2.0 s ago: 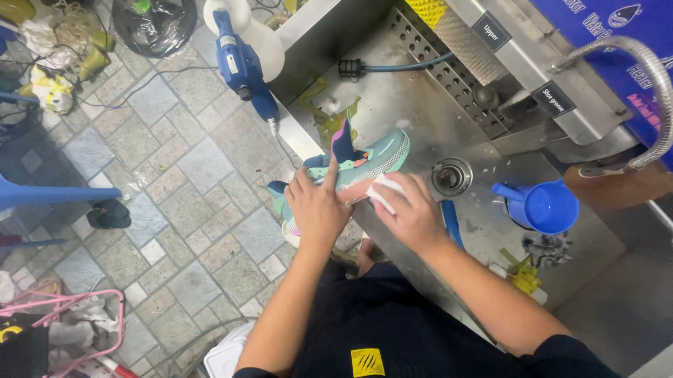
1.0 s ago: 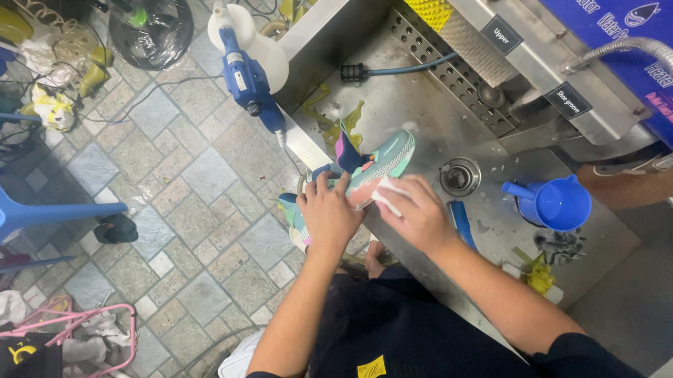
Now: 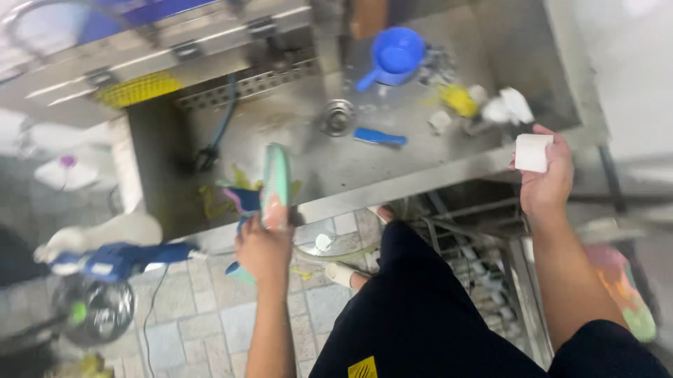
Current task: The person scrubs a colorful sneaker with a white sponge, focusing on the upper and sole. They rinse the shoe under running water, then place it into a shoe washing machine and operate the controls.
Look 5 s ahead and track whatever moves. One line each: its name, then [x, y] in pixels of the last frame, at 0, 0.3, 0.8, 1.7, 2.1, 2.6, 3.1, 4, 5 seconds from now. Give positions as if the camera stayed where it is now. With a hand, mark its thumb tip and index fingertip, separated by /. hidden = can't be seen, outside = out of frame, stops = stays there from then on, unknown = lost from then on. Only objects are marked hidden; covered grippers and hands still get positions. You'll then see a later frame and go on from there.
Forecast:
mint and coral sneaker: [271, 206] [261, 194] [241, 194] [249, 213] [255, 217] [256, 215] [259, 216] [250, 218] [251, 217]
white sponge: [532, 153] [607, 276] [558, 237] [458, 159] [275, 152] [260, 162] [261, 164] [247, 169] [249, 182]
left hand: [288, 224]/[255, 212] [286, 208]/[250, 194] [258, 212]/[225, 196] [272, 231]/[238, 211] [274, 237]/[240, 220] [273, 230]/[251, 214] [274, 230]/[252, 216] [270, 229]/[236, 220] [267, 225]/[228, 221]
right hand: [554, 148]/[538, 130] [634, 273]/[635, 256] [527, 251]/[538, 250] [474, 152]/[458, 137] [282, 167]/[271, 150] [273, 167]/[260, 159] [273, 169]/[258, 161] [251, 186]/[236, 176] [248, 196]/[238, 189]

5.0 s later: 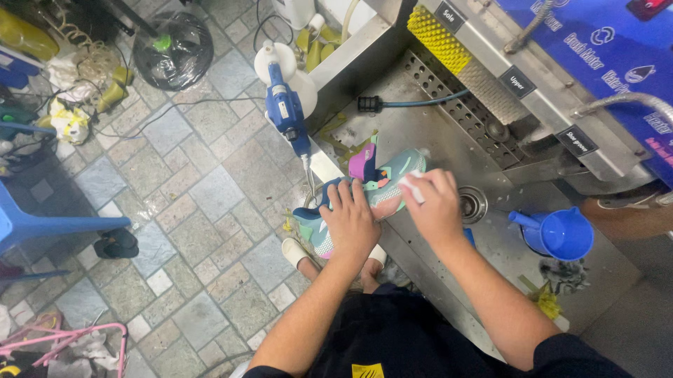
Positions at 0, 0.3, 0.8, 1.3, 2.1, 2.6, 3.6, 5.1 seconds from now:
mint and coral sneaker: [368, 197] [365, 196] [366, 193] [367, 195] [370, 195] [365, 214] [366, 219] [372, 195]
white sponge: [411, 188] [399, 194] [411, 184] [418, 168] [417, 148] [434, 183] [435, 179] [467, 153]
left hand: [368, 215]/[355, 181] [373, 215]/[353, 181] [370, 216]/[354, 179] [369, 218]/[355, 180] [375, 219]/[365, 189] [383, 236]/[367, 214] [370, 239]/[375, 222] [369, 223]/[366, 211]
right hand: [396, 193]/[400, 182] [391, 204]/[391, 190] [405, 198]/[406, 185] [413, 180]/[414, 169] [425, 150]/[420, 151] [433, 194]/[436, 180] [426, 183]/[422, 176] [461, 154]/[480, 141]

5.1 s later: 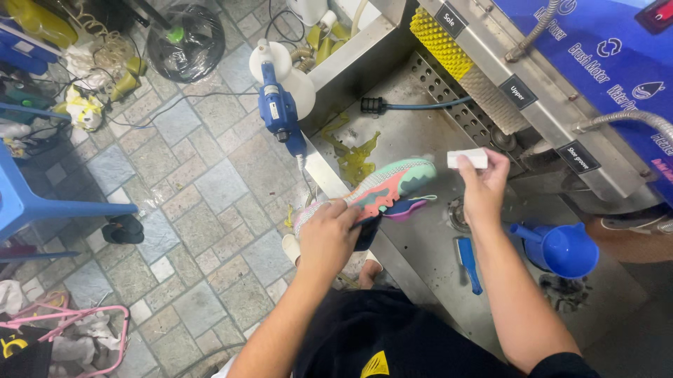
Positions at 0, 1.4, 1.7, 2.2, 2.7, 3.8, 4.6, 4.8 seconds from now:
mint and coral sneaker: [363, 200] [361, 195] [363, 191] [363, 191] [383, 202] [455, 212] [440, 202] [439, 206]
white sponge: [467, 159] [400, 143] [407, 138] [392, 156] [493, 226] outside hidden hidden
left hand: [358, 228]/[355, 216] [356, 235]/[356, 181] [355, 235]/[355, 181] [358, 236]/[355, 178] [355, 245]/[380, 184] [417, 227]/[467, 187] [405, 214]/[457, 177] [404, 218]/[454, 181]
right hand: [460, 160]/[481, 147] [394, 161]/[398, 141] [401, 155]/[404, 142] [391, 168]/[394, 148] [517, 224]/[493, 201] outside outside outside

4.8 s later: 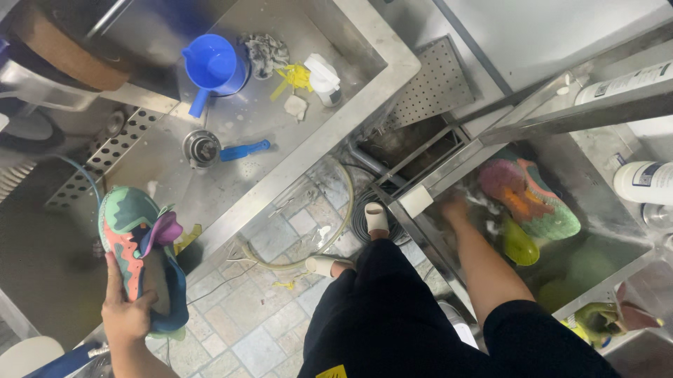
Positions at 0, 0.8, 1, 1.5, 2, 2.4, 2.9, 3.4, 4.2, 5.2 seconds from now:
mint and coral sneaker: [142, 258] [106, 321] [97, 324] [87, 322] [93, 313] [86, 319] [87, 320] [82, 316] [91, 312] [88, 315]
white sponge: hidden [256, 152] [96, 252] [84, 314] [74, 295] [65, 290] [91, 305] [45, 269] [42, 274] [90, 302]
left hand: [152, 294]/[108, 255] [137, 329]/[82, 328] [139, 331]/[76, 335] [120, 324]/[89, 329] [123, 321]/[104, 327] [117, 320]/[96, 328] [113, 317]/[97, 327] [123, 320]/[91, 331] [124, 313]/[95, 325] [122, 320]/[95, 338]
right hand: [433, 192]/[438, 188] [256, 151]/[251, 132] [111, 265]/[91, 243] [99, 314]/[76, 315] [91, 295]/[71, 302] [87, 292]/[66, 299] [98, 300]/[79, 306] [55, 278]/[38, 276] [55, 280]/[33, 281] [107, 300]/[82, 314]

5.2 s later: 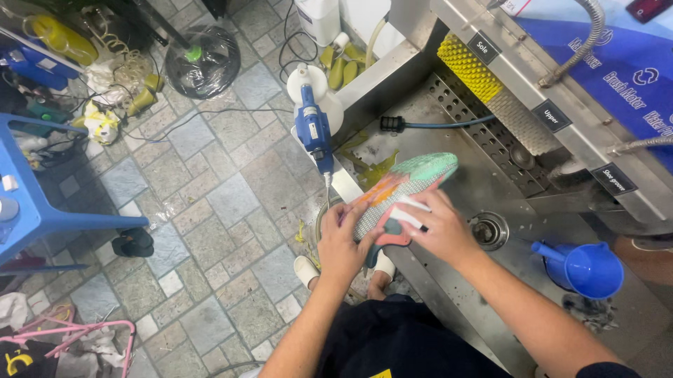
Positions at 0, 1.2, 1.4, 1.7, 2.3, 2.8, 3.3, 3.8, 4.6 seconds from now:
white sponge: [409, 212] [394, 212] [388, 211] [396, 197] [401, 194] [383, 224] [395, 234] [397, 211] [385, 204]
left hand: [383, 233]/[366, 204] [366, 208]/[363, 190] [366, 208]/[363, 189] [361, 206]/[360, 189] [358, 205]/[358, 190] [357, 203]/[356, 188] [353, 202]/[353, 189] [357, 207]/[357, 192] [354, 203]/[360, 193]
right hand: [407, 224]/[399, 206] [388, 226]/[383, 210] [391, 218]/[387, 202] [394, 212]/[390, 195] [389, 209]/[384, 192] [384, 238]/[377, 221] [391, 248]/[388, 234] [391, 218]/[392, 203] [382, 215]/[383, 196]

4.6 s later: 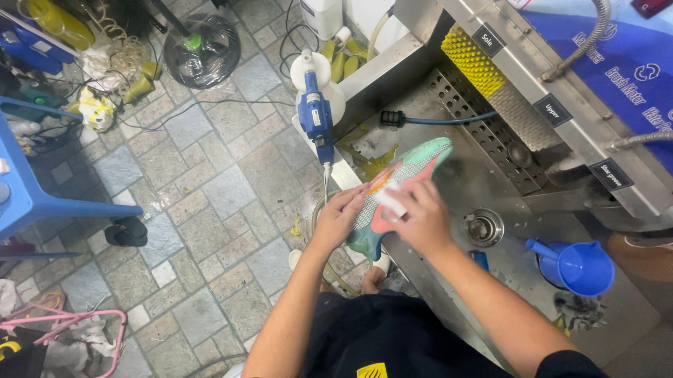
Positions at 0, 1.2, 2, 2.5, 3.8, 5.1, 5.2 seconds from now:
mint and coral sneaker: [391, 193] [395, 202] [387, 202] [392, 201] [386, 208] [382, 215] [386, 214]
white sponge: [390, 201] [436, 169] [447, 172] [424, 188] [441, 163] [420, 212] [430, 219]
left hand: [359, 198]/[365, 189] [374, 237]/[384, 188] [389, 243]/[399, 204] [390, 249]/[402, 205] [348, 227]/[364, 218] [407, 236]/[382, 222] [392, 232]/[376, 220]
right hand: [387, 211]/[389, 192] [427, 180]/[430, 164] [431, 183]/[435, 168] [424, 191]/[425, 176] [433, 174]/[436, 158] [419, 225]/[412, 208] [429, 228]/[422, 211]

